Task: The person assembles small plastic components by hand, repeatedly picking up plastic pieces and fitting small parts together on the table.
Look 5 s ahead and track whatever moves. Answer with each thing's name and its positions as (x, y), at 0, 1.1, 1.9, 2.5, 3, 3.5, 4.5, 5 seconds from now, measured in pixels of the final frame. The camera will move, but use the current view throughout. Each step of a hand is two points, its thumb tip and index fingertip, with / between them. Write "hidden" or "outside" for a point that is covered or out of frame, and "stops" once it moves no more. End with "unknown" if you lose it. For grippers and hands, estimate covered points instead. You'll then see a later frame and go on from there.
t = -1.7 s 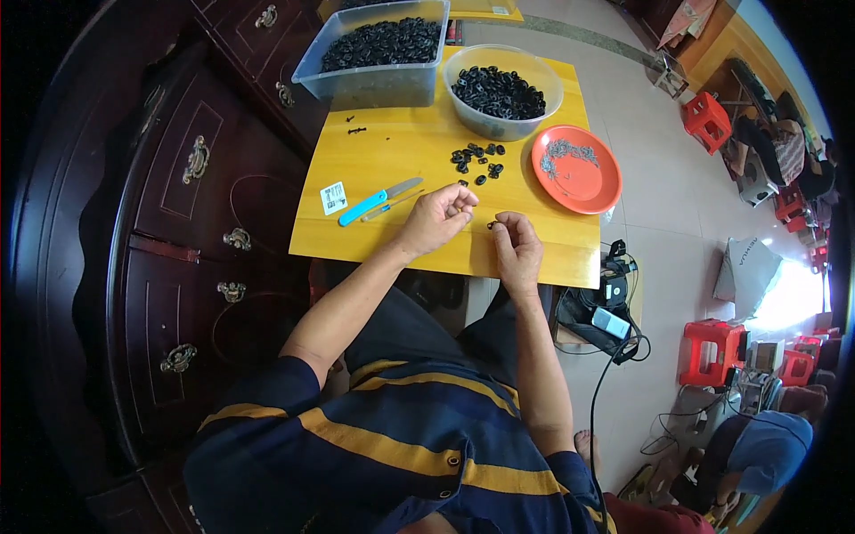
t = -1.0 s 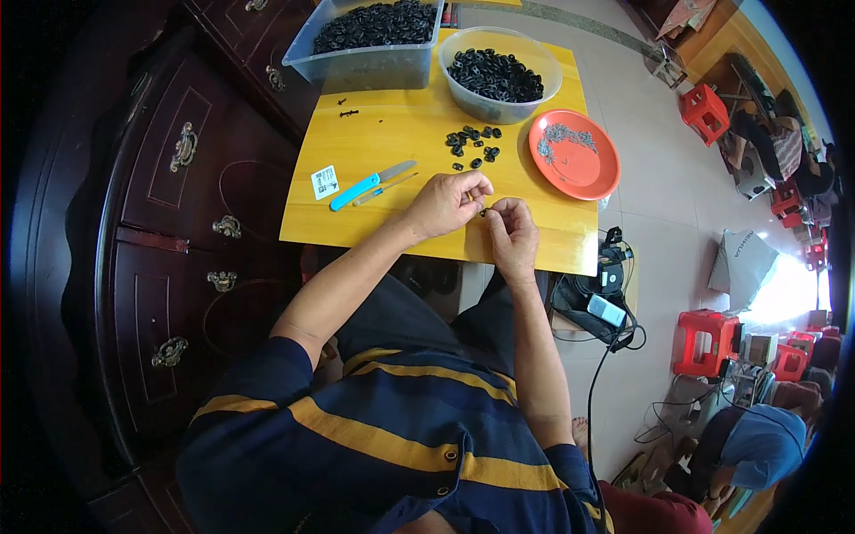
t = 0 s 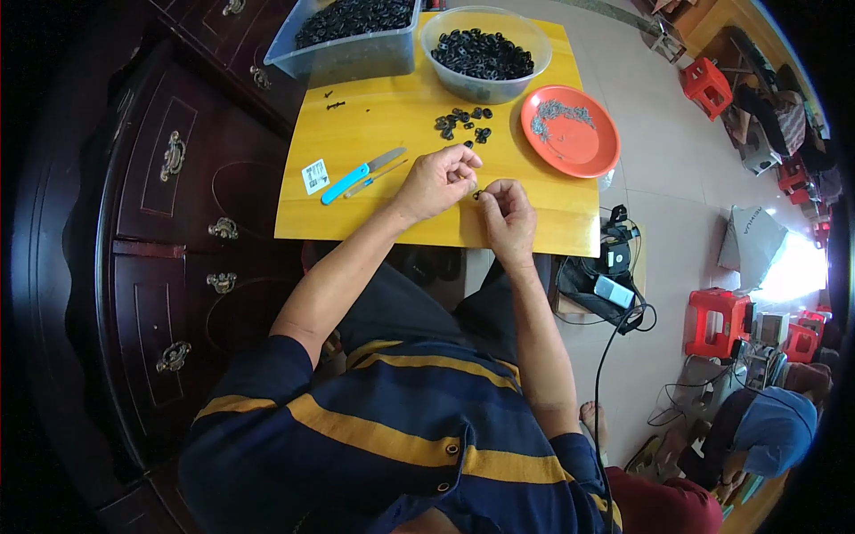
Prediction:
small black plastic insert: (477, 195) (482, 195) (481, 193) (495, 191) stops
black oval plastic shell: (469, 144) (469, 144) (476, 166) (481, 185) (490, 189) (478, 175) (486, 183) (491, 187)
left hand: (472, 181)/(475, 171) (467, 178)/(473, 164) (468, 144)/(466, 142) (480, 179)/(484, 177) (485, 191)/(492, 179) (473, 182)/(483, 171) (480, 189)/(492, 177) (486, 193)/(498, 181)
right hand: (484, 195)/(490, 195) (489, 194)/(494, 192) (488, 195)/(493, 193) (502, 192)/(507, 186) (505, 191)/(511, 186) (500, 194)/(504, 188) stops

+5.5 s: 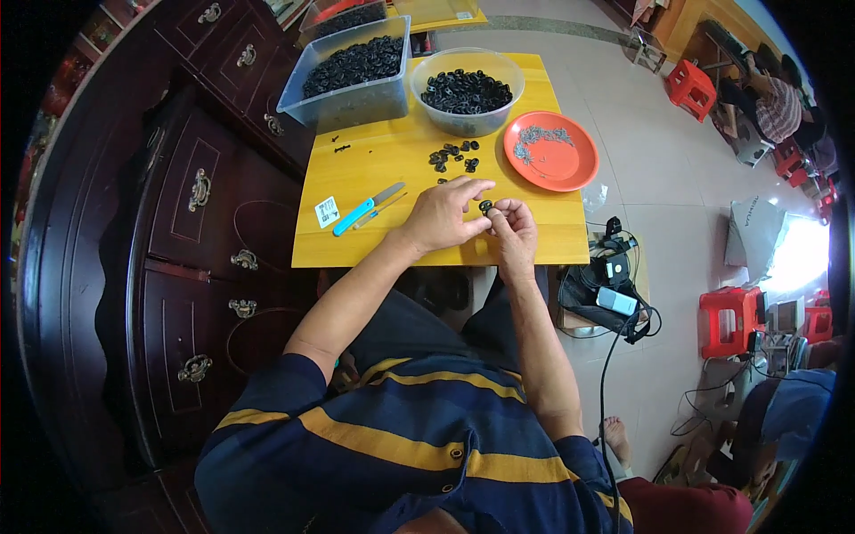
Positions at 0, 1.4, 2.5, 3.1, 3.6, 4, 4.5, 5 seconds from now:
black oval plastic shell: (485, 206) (481, 208) (474, 220) hidden hidden hidden hidden hidden
left hand: (487, 221)/(491, 187) (479, 215)/(482, 198) (470, 225)/(472, 219) (412, 153)/(416, 147) (462, 169)/(464, 162) (457, 167)/(459, 162) (453, 164)/(452, 162) (450, 164)/(447, 164)
right hand: (493, 211)/(498, 205) (491, 204)/(494, 204) (483, 223)/(486, 223) (473, 228)/(476, 228) (473, 233)/(475, 233) (472, 232)/(473, 232) (470, 227)/(472, 229) (470, 223)/(472, 224)

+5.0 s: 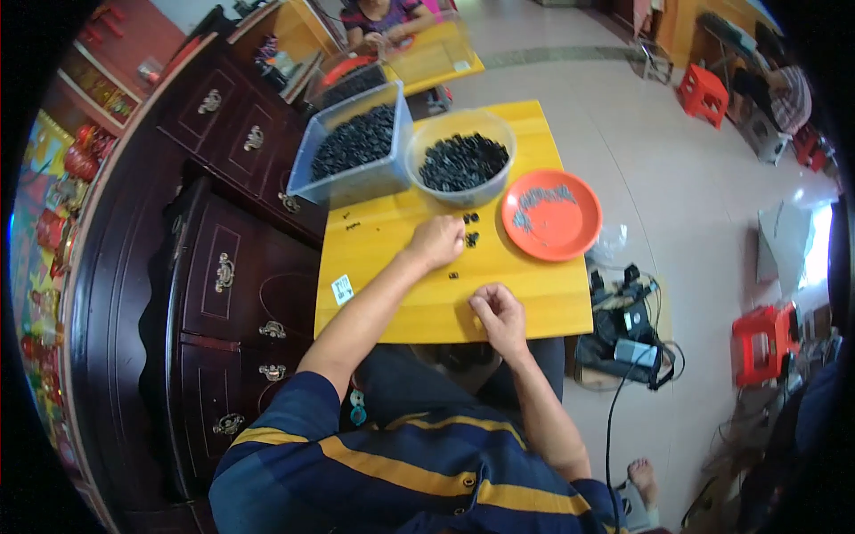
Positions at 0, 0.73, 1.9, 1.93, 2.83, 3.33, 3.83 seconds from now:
small black plastic insert: hidden (509, 281) (518, 288) (520, 288) (478, 296) stops
left hand: (458, 238)/(456, 238) (504, 286)/(510, 275) (536, 228)/(537, 222) (531, 231)/(533, 225) (459, 295)/(460, 288) (466, 296)/(467, 286) (469, 295)/(471, 284)
right hand: (476, 300)/(478, 300) (512, 289)/(513, 287) (523, 292)/(521, 279) (524, 291)/(520, 279) (482, 299)/(482, 291) stops

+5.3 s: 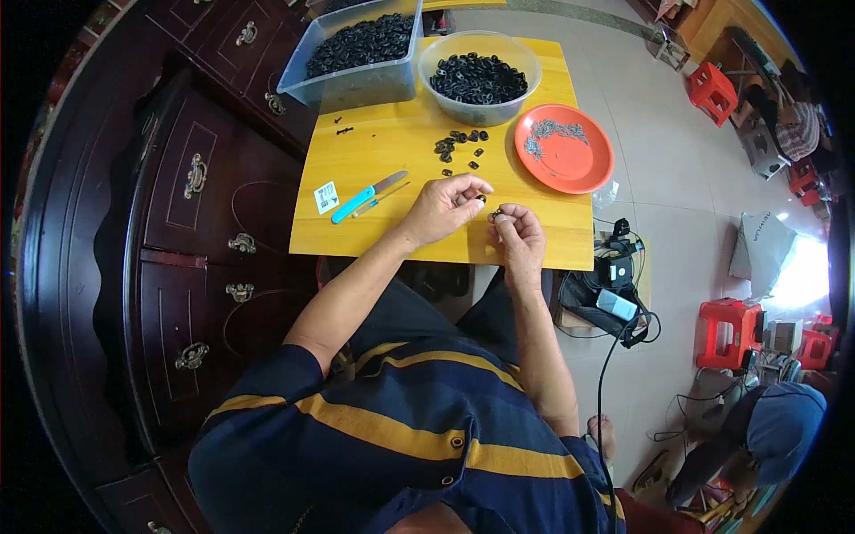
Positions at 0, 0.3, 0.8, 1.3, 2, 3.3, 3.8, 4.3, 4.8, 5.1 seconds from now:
small black plastic insert: (496, 214) (488, 218) (478, 219) (477, 219) (472, 218) (452, 227) hidden hidden hidden hidden
black oval plastic shell: (481, 198) (477, 209) (473, 213) (475, 216) (472, 216) (452, 227) hidden hidden hidden hidden
small black plastic insert: hidden hidden hidden hidden hidden (455, 191) (455, 191) (455, 191) (478, 203) (493, 212)
left hand: (479, 205)/(486, 194) (474, 217)/(483, 204) (468, 221)/(478, 208) (468, 226)/(482, 209) (470, 225)/(472, 208) (455, 231)/(457, 219) (362, 82)/(365, 68) (442, 192)/(445, 184) (459, 194)/(458, 190) (486, 211)/(488, 209)
right hand: (500, 217)/(501, 209) (493, 219)/(494, 211) (485, 221)/(486, 214) (479, 221)/(476, 219) (487, 214)/(479, 216) (467, 226)/(463, 234) (467, 230)/(466, 239) (470, 224)/(467, 230) (476, 220)/(472, 224) (502, 210)/(490, 212)

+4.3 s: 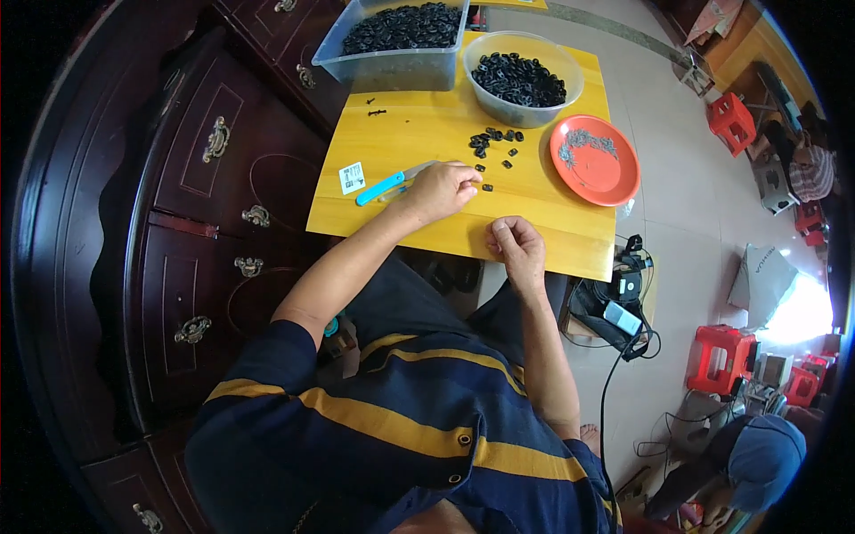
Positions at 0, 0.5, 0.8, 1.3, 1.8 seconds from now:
small black plastic insert: (488, 187) (511, 204) (525, 215) (549, 225) (538, 227)
left hand: (473, 188)/(476, 181) (488, 193)/(488, 188) (517, 213)/(519, 212) (569, 185)/(570, 180) (579, 167)/(579, 165)
right hand: (498, 224)/(493, 230) (505, 221)/(499, 224) (531, 214)/(519, 214) (549, 228)/(548, 218) (534, 233)/(533, 227)

